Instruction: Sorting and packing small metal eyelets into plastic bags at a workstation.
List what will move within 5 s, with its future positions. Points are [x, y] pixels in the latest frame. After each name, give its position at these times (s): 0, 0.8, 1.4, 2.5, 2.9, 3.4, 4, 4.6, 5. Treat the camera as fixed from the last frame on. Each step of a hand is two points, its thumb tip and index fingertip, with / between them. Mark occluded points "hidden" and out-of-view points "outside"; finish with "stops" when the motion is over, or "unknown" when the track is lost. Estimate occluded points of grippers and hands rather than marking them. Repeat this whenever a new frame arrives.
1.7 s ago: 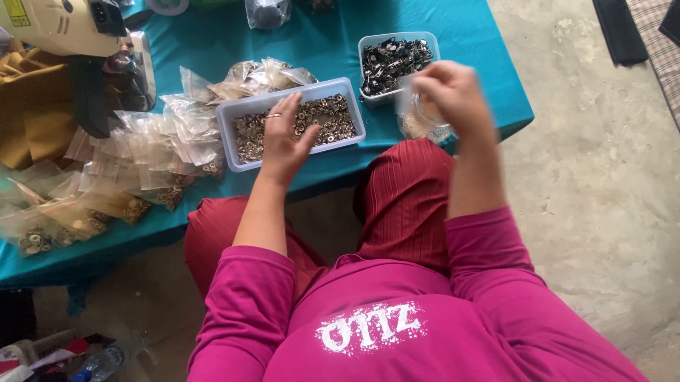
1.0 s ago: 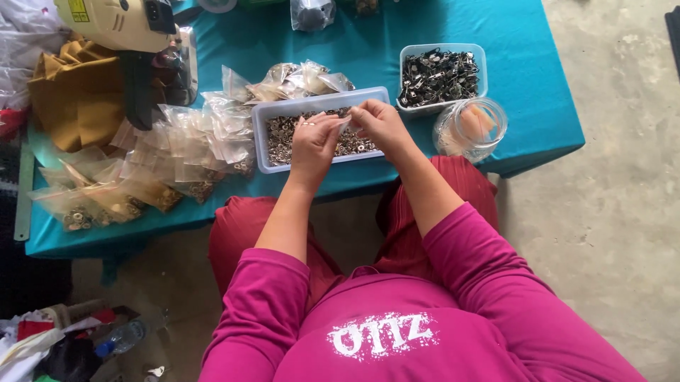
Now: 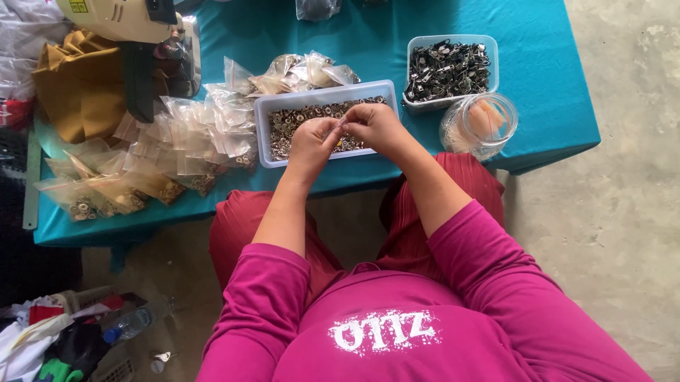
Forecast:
small clear zip bag: [339, 126] [334, 157] [325, 182] [323, 133] [277, 108] [284, 110] [308, 106] [314, 117] [322, 122]
left hand: [342, 126]/[345, 128] [342, 131]/[348, 148] [352, 172]/[364, 155] [334, 135]/[335, 122] [265, 97]/[261, 76] [275, 97]/[272, 75] [321, 116]/[303, 88] [328, 127]/[312, 99] [333, 136]/[320, 107]
right hand: [347, 126]/[344, 123] [341, 140]/[337, 160] [343, 153]/[360, 177] [351, 107]/[343, 107] [298, 141]/[302, 149] [328, 144]/[332, 141] [352, 149]/[334, 120] [359, 115]/[351, 106] [355, 102]/[351, 93]

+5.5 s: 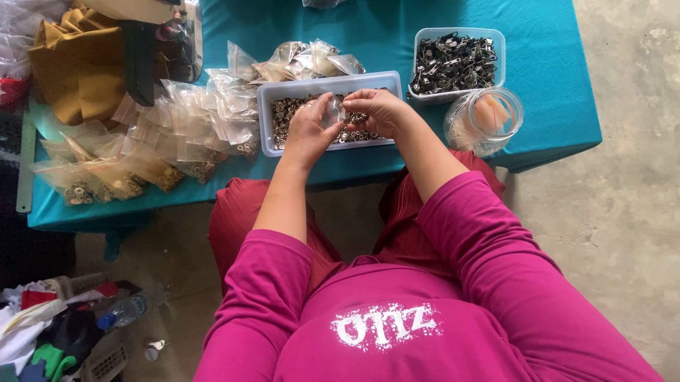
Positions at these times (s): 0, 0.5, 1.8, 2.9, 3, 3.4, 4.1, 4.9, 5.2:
small clear zip bag: [333, 111] [339, 117] [338, 113] hidden hidden hidden hidden hidden [319, 99]
left hand: [342, 124]/[332, 94] [349, 133]/[334, 96] [346, 125]/[336, 98] [333, 116]/[334, 105] [327, 107]/[332, 98] [356, 98]/[362, 91] [297, 179]/[301, 173] [325, 106]/[320, 103] [333, 105]/[314, 81]
right hand: [343, 105]/[344, 100] [345, 114]/[344, 105] [358, 100]/[354, 86] [311, 68]/[316, 122] [280, 73]/[299, 133] [243, 87]/[272, 145] [236, 76]/[266, 132] [209, 60]/[247, 109] [331, 72]/[336, 88]

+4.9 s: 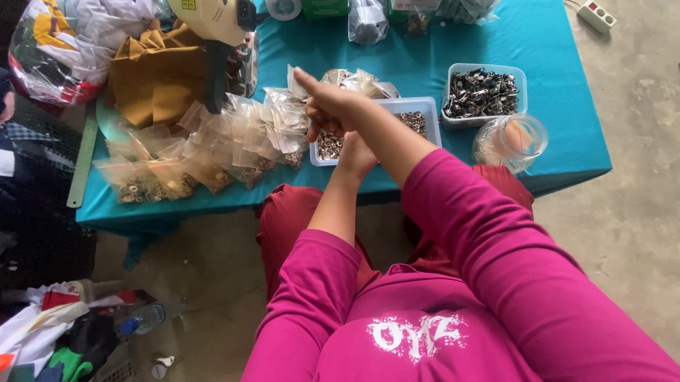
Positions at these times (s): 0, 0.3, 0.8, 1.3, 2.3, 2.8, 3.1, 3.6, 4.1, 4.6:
small clear zip bag: hidden [368, 112] [368, 114] [366, 116] [371, 123] [379, 126] stops
left hand: [379, 115]/[372, 114] [381, 117]/[364, 96] [380, 121]/[364, 99] [379, 121]/[364, 100] [383, 132]/[371, 108] [387, 138]/[378, 113] stops
right hand: [296, 68]/[319, 111] [389, 86]/[389, 100] [395, 154]/[389, 130] [399, 148]/[395, 137] [406, 116]/[403, 101] [403, 117]/[400, 102] [402, 117]/[398, 104] [399, 122]/[393, 107] stops

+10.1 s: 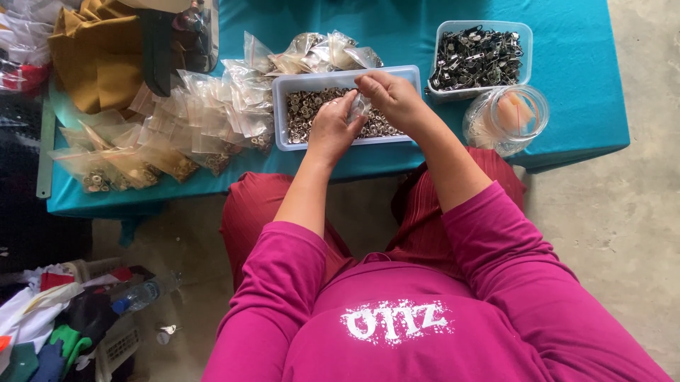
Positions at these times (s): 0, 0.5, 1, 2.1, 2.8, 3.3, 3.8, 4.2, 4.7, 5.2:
small clear zip bag: [359, 106] [359, 106] [349, 100] [342, 95] [346, 100] [357, 104] stops
handful of metal eyelets: hidden hidden hidden [375, 101] [387, 95] [376, 95] [372, 97] stops
left hand: [363, 118]/[356, 90] [364, 118]/[355, 91] [360, 108]/[347, 84] [354, 101]/[340, 79] [357, 105]/[344, 81] [364, 116]/[352, 87] stops
right hand: [362, 81]/[356, 87] [375, 76]/[363, 81] [393, 117]/[395, 121] [380, 101]/[374, 88] [388, 76]/[383, 73] [379, 94]/[376, 84] [374, 101]/[369, 90] [373, 101]/[367, 90] [368, 99]/[366, 88] [367, 98]/[365, 89]

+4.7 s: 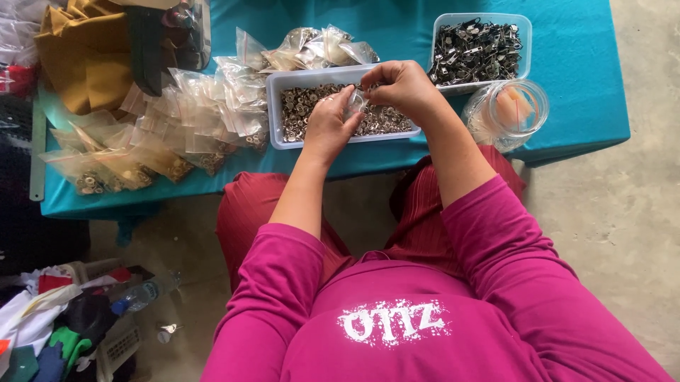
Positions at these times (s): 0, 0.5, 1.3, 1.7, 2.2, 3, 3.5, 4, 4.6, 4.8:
small clear zip bag: [356, 102] [356, 102] [355, 103] [357, 103] [356, 102] [354, 104] [363, 83] [360, 95] [362, 7] [332, 50]
left hand: [361, 116]/[352, 86] [361, 116]/[352, 86] [360, 116]/[353, 87] [360, 116]/[353, 86] [361, 115]/[353, 87] [366, 114]/[357, 84] [369, 111]/[370, 84] [370, 112]/[372, 95] [261, 64]/[255, 48] [252, 63]/[250, 46]
right hand: [363, 96]/[361, 85] [363, 95]/[361, 86] [364, 95]/[362, 86] [368, 97]/[363, 86] [366, 95]/[361, 87] [361, 106]/[361, 106] [368, 66]/[371, 36] [363, 82]/[365, 86] [365, 9]/[362, 4] [341, 49]/[344, 45]

